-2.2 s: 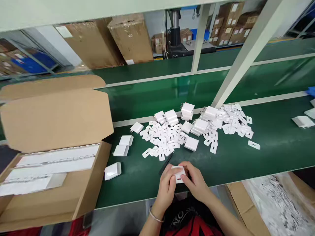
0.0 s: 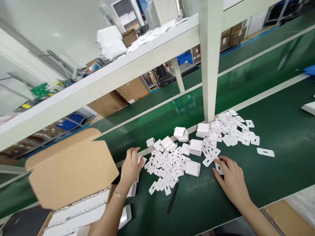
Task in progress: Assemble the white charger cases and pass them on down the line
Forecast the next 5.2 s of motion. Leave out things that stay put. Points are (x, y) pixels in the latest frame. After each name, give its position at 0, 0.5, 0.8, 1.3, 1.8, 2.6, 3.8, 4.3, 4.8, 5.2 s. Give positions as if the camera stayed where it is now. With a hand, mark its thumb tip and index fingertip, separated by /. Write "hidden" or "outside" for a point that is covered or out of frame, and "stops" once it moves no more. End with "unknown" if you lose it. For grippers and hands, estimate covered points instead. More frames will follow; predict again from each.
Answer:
white charger case: (151, 142) (141, 134) (146, 156) (175, 195) (180, 197) (187, 198) (184, 205) (172, 198) (79, 233) (85, 228)
white slotted cover plate: (219, 168) (223, 168) (221, 169) (177, 203) (162, 210) (175, 210) (175, 214) hidden hidden hidden
left hand: (143, 158)/(141, 150) (147, 133)/(148, 133) (148, 159)/(147, 152) (166, 205)/(167, 193) (165, 211)/(171, 195) (175, 208)/(178, 194) (169, 211)/(180, 200) (161, 208)/(157, 197) outside/(74, 230) (77, 232)/(66, 234)
right hand: (217, 167)/(215, 161) (219, 167)/(217, 166) (221, 168)/(220, 169) (188, 192)/(189, 191) (171, 200)/(168, 200) (180, 201)/(177, 194) (178, 208)/(177, 198) (182, 200)/(175, 186) (182, 194)/(179, 191) (192, 191)/(188, 190)

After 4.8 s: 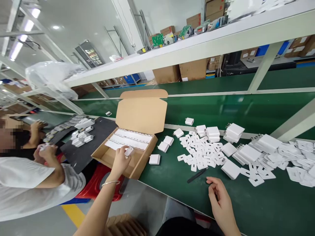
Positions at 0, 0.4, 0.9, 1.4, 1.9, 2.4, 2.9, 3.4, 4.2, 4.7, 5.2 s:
white charger case: (231, 169) (231, 169) (231, 169) (219, 170) (211, 185) (210, 185) (212, 189) (211, 188) (211, 190) (210, 188) (212, 190)
white slotted cover plate: (256, 180) (256, 180) (256, 180) (255, 179) (224, 186) (210, 186) (211, 193) stops
left hand: (129, 155)/(129, 148) (130, 150)/(124, 147) (227, 179)/(223, 161) (213, 165)/(224, 165) (202, 173)/(217, 183) (206, 181)/(216, 183) (209, 190)/(218, 186) (208, 189)/(218, 188) (208, 192)/(217, 187) stops
right hand: (211, 184)/(206, 180) (224, 189)/(218, 186) (252, 183)/(255, 172) (253, 180)/(254, 176) (232, 192)/(226, 180) (218, 189)/(215, 175) (218, 190)/(212, 181) (213, 189)/(210, 183) (220, 191)/(211, 182) (213, 192)/(211, 180) (216, 191)/(211, 183)

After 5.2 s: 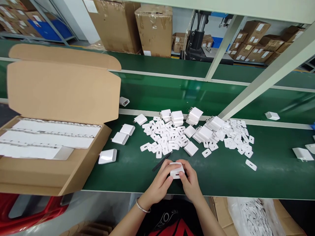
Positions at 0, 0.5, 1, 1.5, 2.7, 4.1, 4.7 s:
white charger case: (177, 170) (176, 171) (176, 171) (175, 171) (178, 166) (171, 170) (171, 165)
white slotted cover plate: (177, 174) (176, 176) (177, 175) (176, 175) (179, 161) hidden hidden
left hand: (173, 175)/(181, 167) (173, 174)/(181, 168) (172, 174)/(181, 167) (172, 172)/(181, 168) (173, 156)/(178, 167) (166, 167)/(173, 167) (166, 165)/(172, 160)
right hand: (180, 170)/(176, 163) (175, 175)/(175, 164) (179, 170)/(175, 164) (179, 169)/(174, 165) (185, 166)/(179, 165) (187, 151)/(185, 146) (194, 194)/(192, 182)

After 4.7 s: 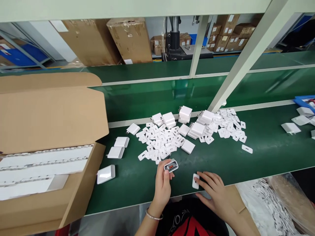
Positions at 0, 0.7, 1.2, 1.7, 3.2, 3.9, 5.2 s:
white charger case: (171, 167) (170, 164) (171, 165) (173, 170) (172, 170) (173, 171) (164, 166)
white slotted cover plate: (196, 182) (176, 166) (173, 167) (174, 174) (173, 173) (174, 175) hidden
left hand: (166, 168)/(171, 161) (167, 168)/(170, 160) (171, 169)/(172, 162) (173, 174)/(177, 168) (170, 171)/(177, 167) (171, 173)/(176, 167) (158, 170)/(157, 157)
right hand: (199, 190)/(194, 178) (182, 164)/(180, 167) (179, 165)/(179, 168) (178, 168)/(173, 161) (175, 168)/(173, 165) (173, 173)/(173, 165) (182, 167)/(178, 157)

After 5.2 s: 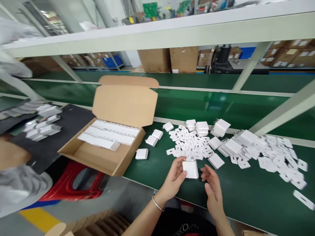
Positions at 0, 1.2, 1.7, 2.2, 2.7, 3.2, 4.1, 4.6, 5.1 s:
white charger case: (190, 169) (117, 146) (119, 149) stops
white charger case: (216, 161) (216, 161) (216, 161) (216, 161) (205, 161) (202, 174) (197, 177) stops
white slotted cover plate: hidden hidden hidden (242, 172) (245, 171) (202, 176) (197, 182) stops
left hand: (185, 170)/(185, 158) (118, 147)/(103, 146) (200, 166)/(201, 154) (214, 162)/(218, 154) (199, 154)/(210, 157) (199, 170)/(205, 173) (192, 176)/(197, 171) (193, 179)/(201, 178) (192, 178)/(200, 177)
right hand: (206, 179)/(203, 168) (205, 177)/(202, 180) (237, 175)/(240, 168) (237, 175)/(244, 173) (241, 169)/(242, 166) (205, 178)/(198, 170) (201, 177)/(196, 171) (200, 178)/(195, 173) (201, 178)/(195, 175)

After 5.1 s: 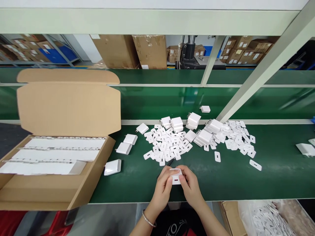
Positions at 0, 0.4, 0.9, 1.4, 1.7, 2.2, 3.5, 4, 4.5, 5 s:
white charger case: (176, 176) (182, 174) (136, 172) (79, 165) (82, 165) (88, 171) stops
white charger case: (205, 136) (205, 136) (205, 136) (205, 136) (205, 136) (205, 136) (189, 175) (185, 176) (184, 175) (182, 177)
white slotted cover plate: (176, 180) (184, 178) hidden hidden hidden hidden hidden hidden hidden hidden
white slotted cover plate: (218, 157) (218, 157) (218, 157) (216, 155) (215, 157) (218, 160) (190, 176) (187, 180) (185, 180) (183, 186)
left hand: (172, 175)/(180, 172) (165, 173)/(175, 164) (134, 177)/(125, 169) (82, 167)/(76, 159) (84, 160)/(68, 154) (205, 149)/(202, 136) (184, 169)/(193, 169) (181, 176)/(190, 168) (177, 174)/(189, 173) (178, 183)/(186, 176)
right hand: (180, 174)/(175, 171) (189, 171)/(180, 169) (194, 170)/(195, 157) (212, 156)/(217, 151) (214, 156)/(214, 153) (218, 159)/(221, 156) (197, 175)/(192, 162) (193, 172)/(184, 166) (187, 174)/(183, 167) (183, 184)/(184, 168)

